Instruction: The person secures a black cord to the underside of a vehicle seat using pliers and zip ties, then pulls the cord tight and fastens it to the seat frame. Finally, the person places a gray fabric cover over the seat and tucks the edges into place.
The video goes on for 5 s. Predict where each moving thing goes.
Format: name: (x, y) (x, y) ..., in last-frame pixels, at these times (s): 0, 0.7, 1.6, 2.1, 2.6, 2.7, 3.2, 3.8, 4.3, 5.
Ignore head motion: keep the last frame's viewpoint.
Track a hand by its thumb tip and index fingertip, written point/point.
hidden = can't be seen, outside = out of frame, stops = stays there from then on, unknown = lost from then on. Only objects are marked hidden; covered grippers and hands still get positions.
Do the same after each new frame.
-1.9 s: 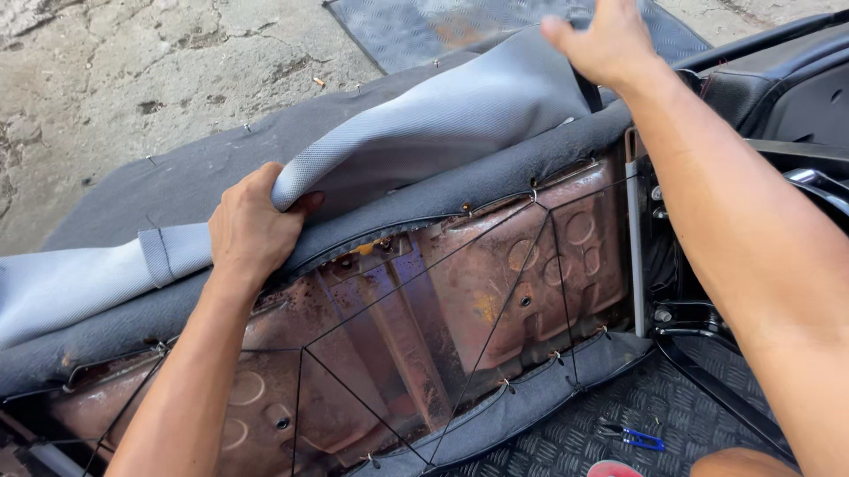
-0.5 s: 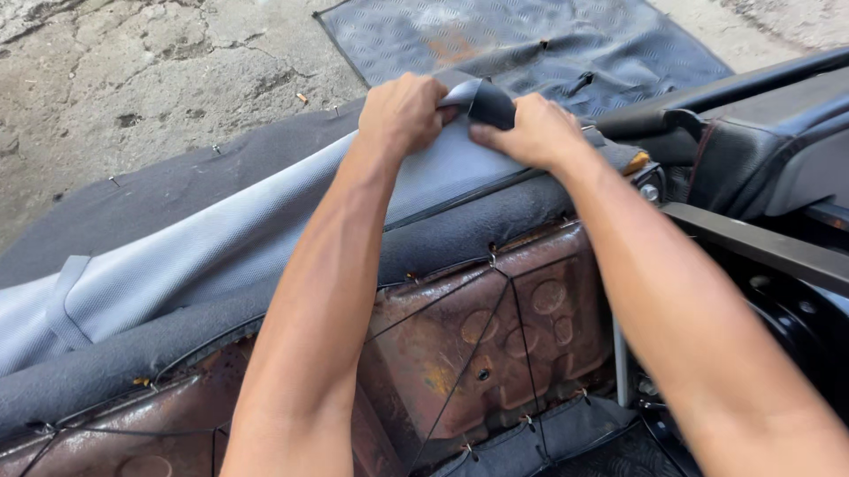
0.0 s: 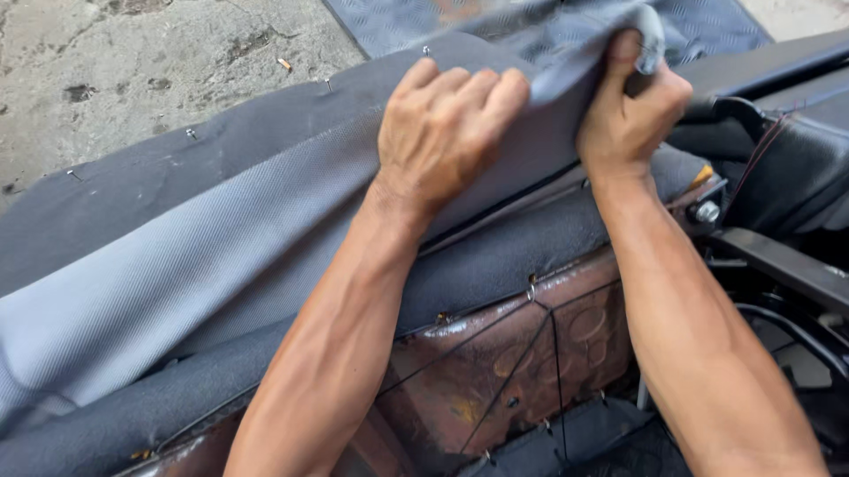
gray vinyl seat cover with pale backing: (305, 225) (306, 237) (316, 256) (281, 281) (290, 282) (297, 286) (323, 310) (328, 312) (367, 364) (331, 303)
left hand: (499, 93)/(502, 92) (471, 81)/(466, 84) (384, 185)/(343, 155) (297, 244)/(266, 230) (308, 327)/(265, 264) (289, 332)/(271, 284) (287, 346)/(305, 318) (281, 356)/(306, 329) (307, 407)/(322, 390) (275, 358)/(297, 332)
right hand: (622, 24)/(612, 53) (593, 67)/(677, 16) (510, 186)/(528, 135) unknown

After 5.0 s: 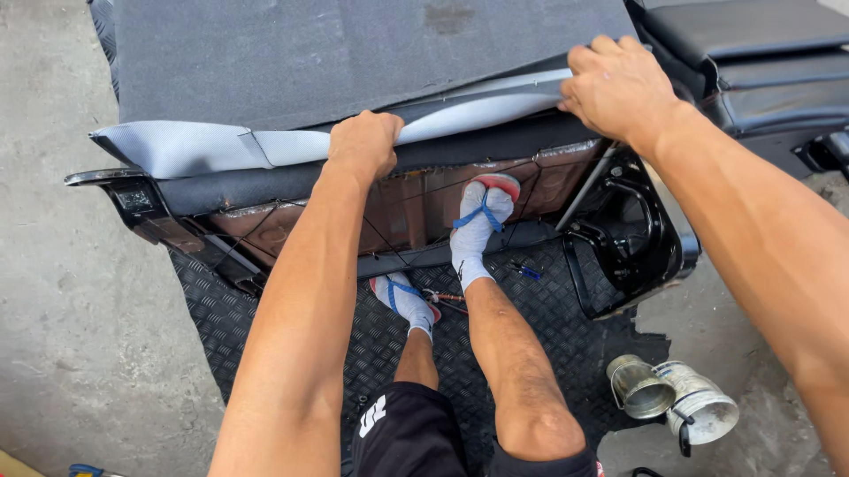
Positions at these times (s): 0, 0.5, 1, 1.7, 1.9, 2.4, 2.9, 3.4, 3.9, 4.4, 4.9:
gray vinyl seat cover with pale backing: (424, 129) (403, 133) (409, 179) (410, 170) (414, 134) (422, 124) (426, 145) (431, 159) (401, 130) (389, 126) (381, 130)
left hand: (382, 151)/(393, 139) (487, 126)/(479, 110) (474, 177)/(479, 175) (471, 178)/(477, 166) (383, 156)/(386, 117) (287, 142)/(291, 135) (291, 193)/(286, 186) (294, 206)/(292, 209) (275, 142)/(266, 126) unknown
right hand: (561, 106)/(572, 99) (525, 128)/(557, 100) (562, 159)/(560, 161) (487, 174)/(481, 151) (495, 126)/(488, 115) (326, 145)/(318, 118) (327, 179)/(336, 166) (360, 187)/(331, 165) (308, 119)/(300, 111) (274, 123)/(285, 104) (309, 116)/(295, 97)

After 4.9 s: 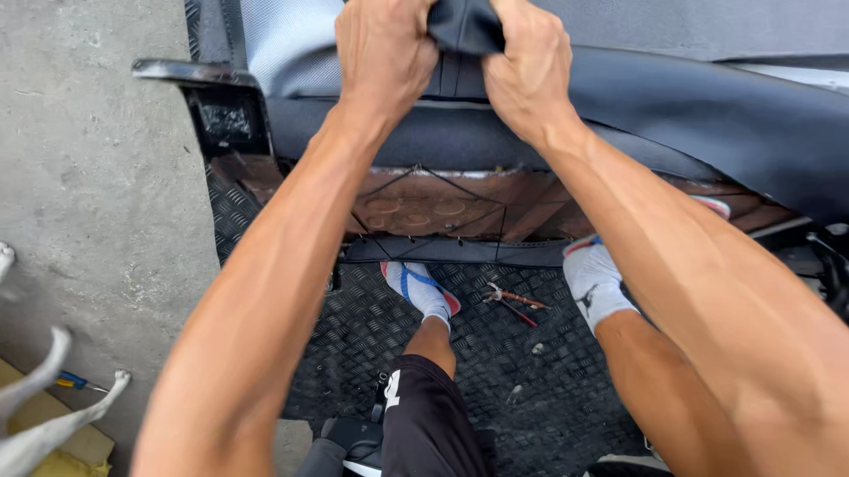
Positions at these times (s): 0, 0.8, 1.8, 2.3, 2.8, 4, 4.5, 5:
gray vinyl seat cover with pale backing: (617, 99) (607, 178) (552, 58) (524, 61) (508, 40) (523, 68) (540, 64) (592, 46)
left hand: (424, 32)/(442, 8) (416, 221)/(438, 176) outside (258, 1)/(263, 7) outside outside/(264, 28) outside/(291, 19) (305, 87)/(312, 71)
right hand: (498, 45)/(490, 9) (491, 210)/(466, 174) (253, 62)/outside unknown

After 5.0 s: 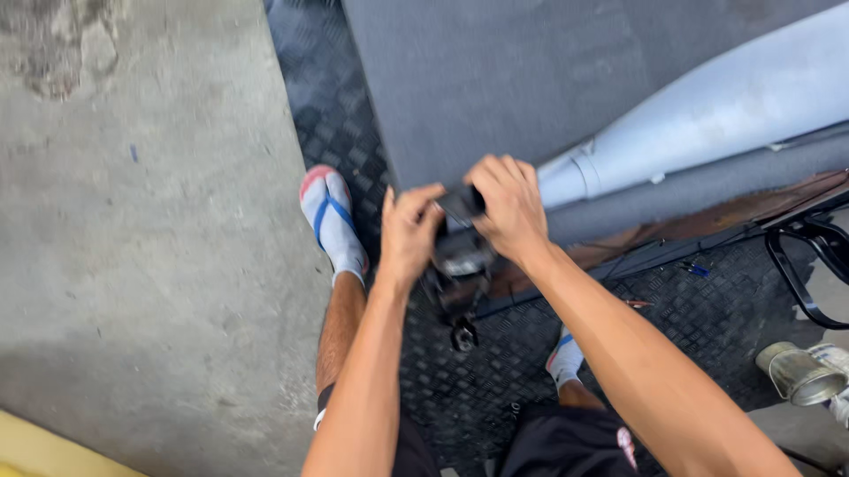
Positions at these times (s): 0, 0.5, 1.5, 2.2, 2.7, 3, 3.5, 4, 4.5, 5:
gray vinyl seat cover with pale backing: (690, 119) (653, 173) (669, 158) (651, 181) (676, 192) (660, 228) (637, 190) (532, 196) (537, 189) (558, 193)
left hand: (442, 204)/(441, 189) (463, 219)/(472, 220) (466, 223)/(466, 243) (433, 198)/(435, 221) (441, 215)/(452, 222) (440, 211)/(457, 200) (434, 177)/(430, 157) (458, 183)/(453, 154) (482, 216)/(478, 188) (500, 216)/(476, 210)
right hand: (467, 207)/(471, 182) (482, 218)/(494, 227) (495, 217)/(499, 204) (480, 190)/(495, 190) (517, 233)/(516, 221) (519, 291)/(523, 272) (532, 187)/(526, 183) (484, 199)/(496, 156) (522, 169)/(509, 155) (568, 218)/(552, 185)

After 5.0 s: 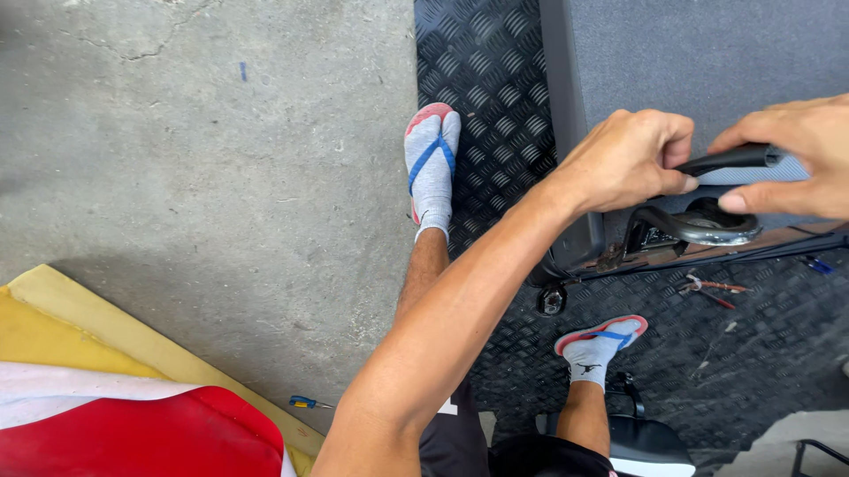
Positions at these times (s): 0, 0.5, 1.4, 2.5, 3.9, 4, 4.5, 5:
gray vinyl seat cover with pale backing: (763, 166) outside (810, 214) (729, 213) (725, 215) (722, 212) (716, 213) outside
left hand: (692, 187)/(661, 175) (649, 192)/(664, 190) (611, 203)/(629, 213) (610, 203)/(625, 196) (568, 280)/(618, 203) (567, 298)/(619, 200) (597, 260)/(608, 204) (560, 234)/(567, 183)
right hand: (745, 195)/(729, 151) (746, 231)/(717, 198) (657, 277)/(675, 254) (673, 264)/(667, 295) (627, 250)/(620, 262) (628, 251)/(618, 263) (632, 268)/(612, 287) (612, 330)/(595, 331)

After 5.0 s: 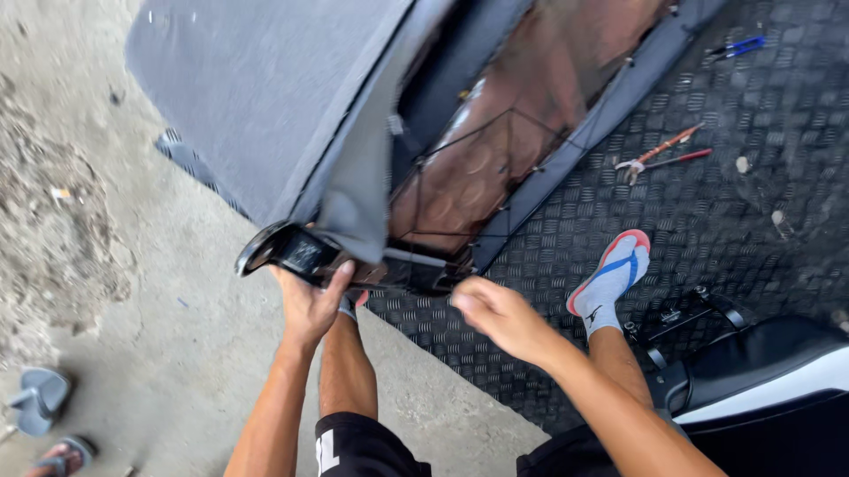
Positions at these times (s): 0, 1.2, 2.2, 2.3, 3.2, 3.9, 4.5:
vehicle seat with rusty metal underside: (491, 119) (604, 16) (568, 8) stops
bunch of metal hog rings: hidden hidden hidden hidden (815, 98) (840, 92) outside
left hand: (350, 267)/(310, 237) (553, 271)/(537, 248) (643, 243)/(637, 232) (654, 227)/(648, 214) (691, 199)/(695, 157) (709, 173)/(710, 138) (692, 168)/(694, 141)
right hand: (462, 301)/(460, 310) (795, 281)/(780, 285) outside outside (827, 104)/(832, 97) outside outside

